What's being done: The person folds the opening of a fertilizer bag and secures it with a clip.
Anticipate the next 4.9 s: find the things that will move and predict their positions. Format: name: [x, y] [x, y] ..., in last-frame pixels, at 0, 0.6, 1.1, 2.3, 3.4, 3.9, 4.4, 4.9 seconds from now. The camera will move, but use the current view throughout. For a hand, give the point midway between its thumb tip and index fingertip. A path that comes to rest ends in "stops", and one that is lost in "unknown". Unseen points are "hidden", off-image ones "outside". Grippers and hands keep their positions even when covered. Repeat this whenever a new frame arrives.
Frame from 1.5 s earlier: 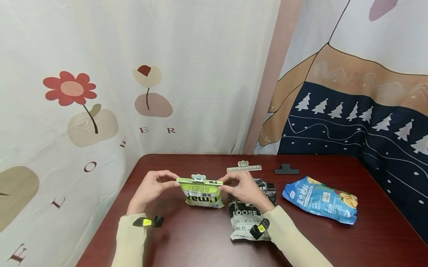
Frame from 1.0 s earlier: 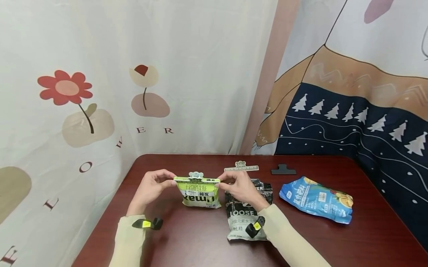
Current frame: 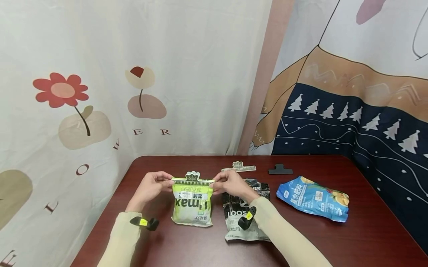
left hand: [167, 182] [170, 185] [172, 186] [171, 178] [211, 176] [219, 182] [222, 188] [220, 190]
right hand: [205, 187] [204, 189] [205, 189] [209, 182] [249, 177] [261, 181] [261, 185] [261, 189]

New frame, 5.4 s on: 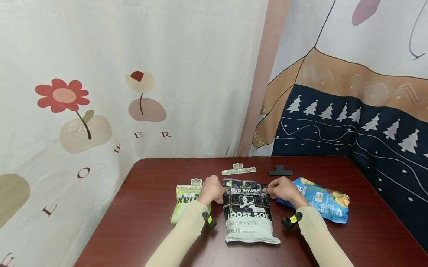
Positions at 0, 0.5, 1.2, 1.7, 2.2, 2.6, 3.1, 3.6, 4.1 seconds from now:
left hand: [220, 194] [219, 191] [219, 184] [217, 180] [216, 175] [216, 174] [215, 174] [213, 179] [213, 181]
right hand: [259, 192] [260, 190] [261, 184] [262, 179] [263, 176] [265, 174] [266, 172] [267, 177] [268, 178]

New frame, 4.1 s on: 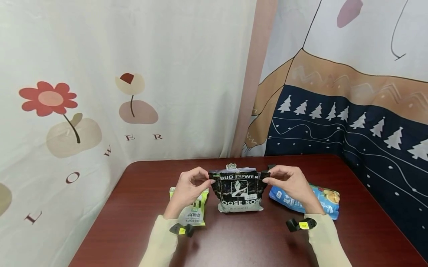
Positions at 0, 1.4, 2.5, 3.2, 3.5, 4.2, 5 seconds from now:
left hand: [206, 182] [209, 180] [210, 177] [211, 180] [211, 181] [216, 179] [232, 186]
right hand: [260, 178] [256, 177] [256, 174] [256, 177] [256, 178] [251, 178] [237, 186]

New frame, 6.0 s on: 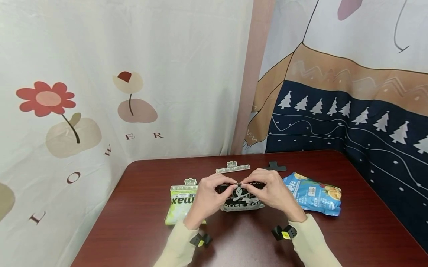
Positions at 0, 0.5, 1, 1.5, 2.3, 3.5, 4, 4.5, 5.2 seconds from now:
left hand: [231, 186] [228, 185] [227, 185] [225, 184] [222, 183] [222, 182] [220, 181] stops
right hand: [236, 186] [240, 186] [239, 185] [243, 184] [245, 183] [247, 180] [251, 179] [252, 179] [255, 177]

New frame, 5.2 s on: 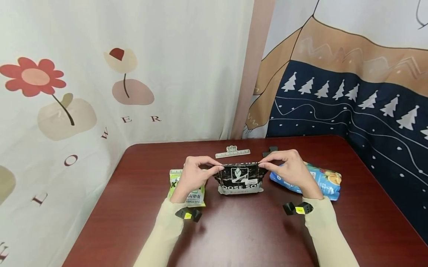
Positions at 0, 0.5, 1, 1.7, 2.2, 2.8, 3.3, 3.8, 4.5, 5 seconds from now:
left hand: [217, 167] [216, 167] [211, 167] [211, 168] [208, 156] [214, 147] [220, 148] [224, 150] stops

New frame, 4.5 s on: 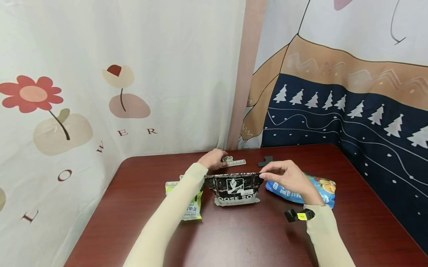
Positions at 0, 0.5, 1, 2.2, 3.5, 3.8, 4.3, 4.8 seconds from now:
white crown-handled clip: [228, 162] [228, 163] [229, 164] [226, 163] [215, 161] [213, 160] [213, 159] [217, 162]
left hand: [223, 160] [222, 161] [223, 160] [221, 162] [207, 158] [203, 157] [201, 157] [204, 161]

